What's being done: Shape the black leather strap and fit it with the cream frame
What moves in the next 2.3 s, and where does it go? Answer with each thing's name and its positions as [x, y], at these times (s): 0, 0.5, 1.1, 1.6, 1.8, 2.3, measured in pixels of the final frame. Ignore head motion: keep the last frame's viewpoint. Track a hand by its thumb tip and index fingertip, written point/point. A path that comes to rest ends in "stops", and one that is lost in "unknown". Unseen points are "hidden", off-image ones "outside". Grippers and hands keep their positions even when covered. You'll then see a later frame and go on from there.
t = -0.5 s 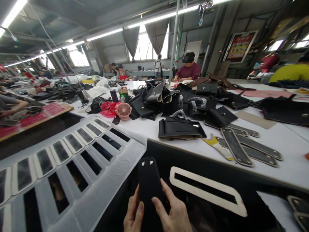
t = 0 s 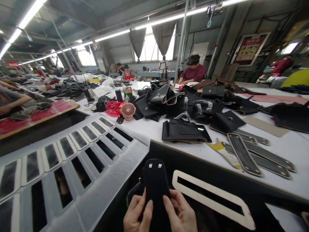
left hand: [151, 202]/[148, 187] [152, 196]/[147, 183] [150, 192]/[146, 181] [146, 192]/[144, 178] [151, 193]/[143, 174] [151, 190]/[143, 172]
right hand: [164, 195]/[162, 195] [165, 186]/[164, 187] [170, 188]/[166, 197] [169, 184]/[167, 176] [162, 186]/[166, 171] [161, 184]/[163, 166]

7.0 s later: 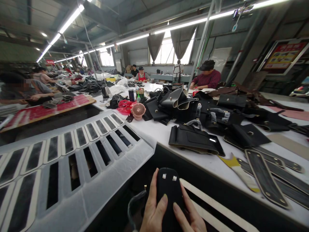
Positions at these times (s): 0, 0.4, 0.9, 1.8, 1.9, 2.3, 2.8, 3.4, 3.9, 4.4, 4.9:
black leather bag with studded strap panel: [168, 203] [169, 204] [167, 205] [166, 200] [167, 202] [161, 203] [159, 205] [156, 211] [160, 214] [162, 218] [156, 211]
left hand: [162, 192]/[155, 173] [163, 192]/[156, 173] [156, 170]/[163, 170] [156, 170]/[166, 172] [158, 170]/[167, 172] [155, 170]/[159, 169] [150, 171]/[157, 170] [146, 172]/[155, 171] [146, 212]/[145, 214] [157, 226]/outside [149, 198]/[144, 211]
right hand: [179, 201]/[180, 184] [179, 203]/[180, 184] [178, 207]/[174, 185] [175, 190]/[172, 192] [175, 182]/[174, 185] [164, 194]/[170, 195] [170, 186]/[173, 203] [162, 215]/[167, 224] [172, 196]/[173, 207] [164, 225]/[165, 224] [159, 227]/[162, 205]

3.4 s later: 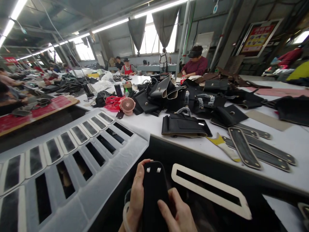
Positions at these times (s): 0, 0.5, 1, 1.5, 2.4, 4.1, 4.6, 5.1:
black leather bag with studded strap panel: [154, 200] [159, 201] [160, 204] [154, 199] outside [156, 191] [161, 195] [161, 200]
left hand: [140, 166]/[150, 163] [145, 203]/[145, 203] [156, 213]/[150, 221] [146, 190]/[143, 202] outside unknown
right hand: [160, 202]/[165, 208] [168, 183]/[170, 192] [163, 209]/[165, 208] [158, 213]/[159, 192] outside [163, 184]/[162, 166] [170, 185]/[165, 170] [169, 191]/[163, 178]

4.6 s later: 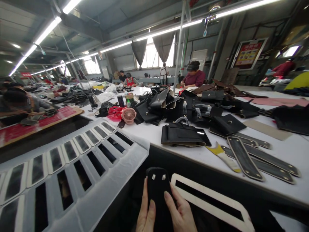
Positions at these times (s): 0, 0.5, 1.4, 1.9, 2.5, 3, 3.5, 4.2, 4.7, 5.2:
black leather bag with studded strap panel: [158, 203] [158, 208] [163, 212] [168, 223] [162, 230] [161, 216] [161, 211] stops
right hand: [166, 192]/[163, 178] [166, 198]/[161, 186] unknown

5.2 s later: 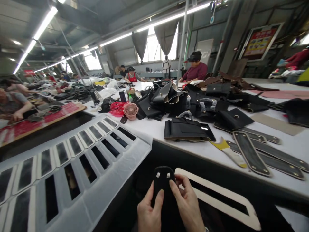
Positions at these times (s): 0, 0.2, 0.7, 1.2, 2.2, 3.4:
right hand: [172, 181]/[172, 178] [171, 178]/[171, 173] [170, 179]/[171, 169] [173, 180]/[171, 175] unknown

